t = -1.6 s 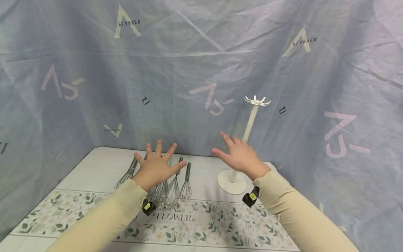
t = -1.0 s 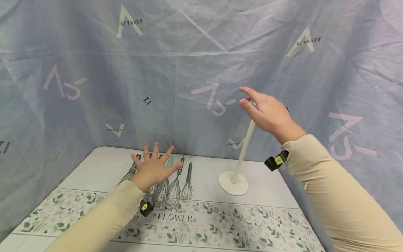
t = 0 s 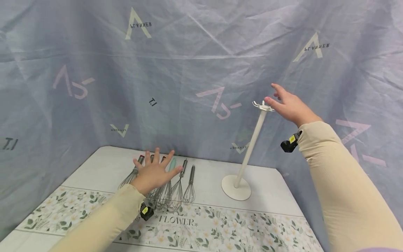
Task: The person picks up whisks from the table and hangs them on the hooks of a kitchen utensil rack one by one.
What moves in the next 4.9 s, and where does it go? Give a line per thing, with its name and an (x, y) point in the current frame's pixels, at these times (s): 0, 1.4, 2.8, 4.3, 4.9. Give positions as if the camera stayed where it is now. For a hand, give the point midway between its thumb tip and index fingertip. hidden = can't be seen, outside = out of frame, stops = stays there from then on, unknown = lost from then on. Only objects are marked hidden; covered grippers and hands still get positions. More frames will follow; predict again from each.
steel whisk with red tip: (131, 176) (131, 176) (131, 176) (132, 164) (133, 158)
left hand: (177, 159) (146, 147) (135, 166) (133, 160) (133, 153)
right hand: (269, 91) (265, 98) stops

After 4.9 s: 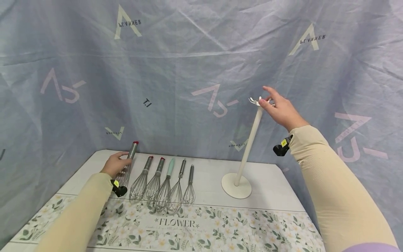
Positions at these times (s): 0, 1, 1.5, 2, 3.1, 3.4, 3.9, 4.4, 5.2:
steel whisk with red tip: (128, 165) (129, 160) (136, 153) (147, 145) (178, 133) (187, 130) (203, 126) (219, 124) (225, 123)
left hand: (130, 157) (131, 148) (138, 141) (150, 133) (182, 122) (191, 119) (208, 116) (225, 115) (234, 115)

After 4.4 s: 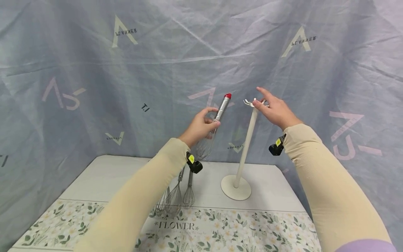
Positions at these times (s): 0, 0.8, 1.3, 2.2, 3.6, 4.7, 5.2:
steel whisk with red tip: (214, 125) (220, 124) (221, 125) (230, 131) (240, 130) stops
left hand: (220, 116) (229, 117) (230, 118) (233, 128) (227, 152) (194, 147) (167, 155)
right hand: (255, 95) (256, 95) (256, 95) (256, 95) (256, 94) (258, 95) (264, 95)

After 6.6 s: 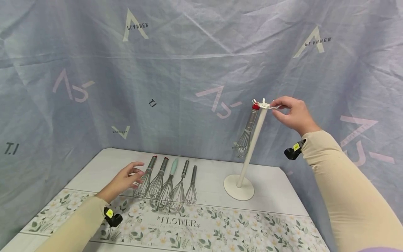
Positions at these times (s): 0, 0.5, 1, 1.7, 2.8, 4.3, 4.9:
large steel whisk with red tip: (145, 177) (145, 177) (145, 177) (145, 177) (146, 176) (143, 168) (144, 160)
left hand: (144, 168) (142, 170) (142, 172) (138, 163) (150, 169) (145, 160) (148, 153)
right hand: (273, 109) (273, 110) (271, 111) (264, 111) stops

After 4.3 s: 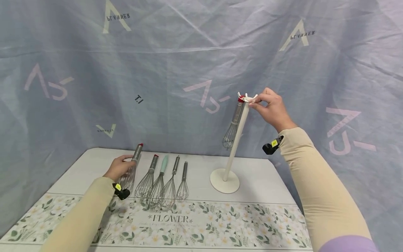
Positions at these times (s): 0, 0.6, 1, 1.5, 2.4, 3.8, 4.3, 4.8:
large steel whisk with red tip: (132, 167) (133, 160) (134, 158) (136, 154) (142, 152) (155, 149) (163, 145) (175, 139)
left hand: (134, 159) (136, 152) (136, 148) (138, 146) (146, 142) (157, 140) (166, 135) (178, 130)

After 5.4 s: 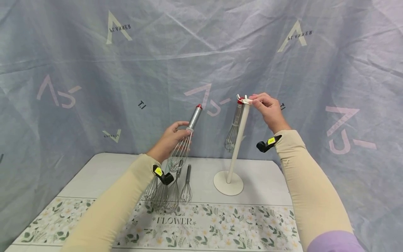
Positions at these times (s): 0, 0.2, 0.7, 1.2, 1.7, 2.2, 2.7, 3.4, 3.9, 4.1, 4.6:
large steel whisk with red tip: (186, 137) (188, 135) (197, 131) (207, 125) (214, 123) (215, 123) (213, 121) (225, 128) (229, 130) stops
left hand: (191, 127) (193, 126) (201, 121) (213, 115) (221, 115) (223, 115) (221, 117) (225, 130) (228, 139) (229, 140) (230, 145)

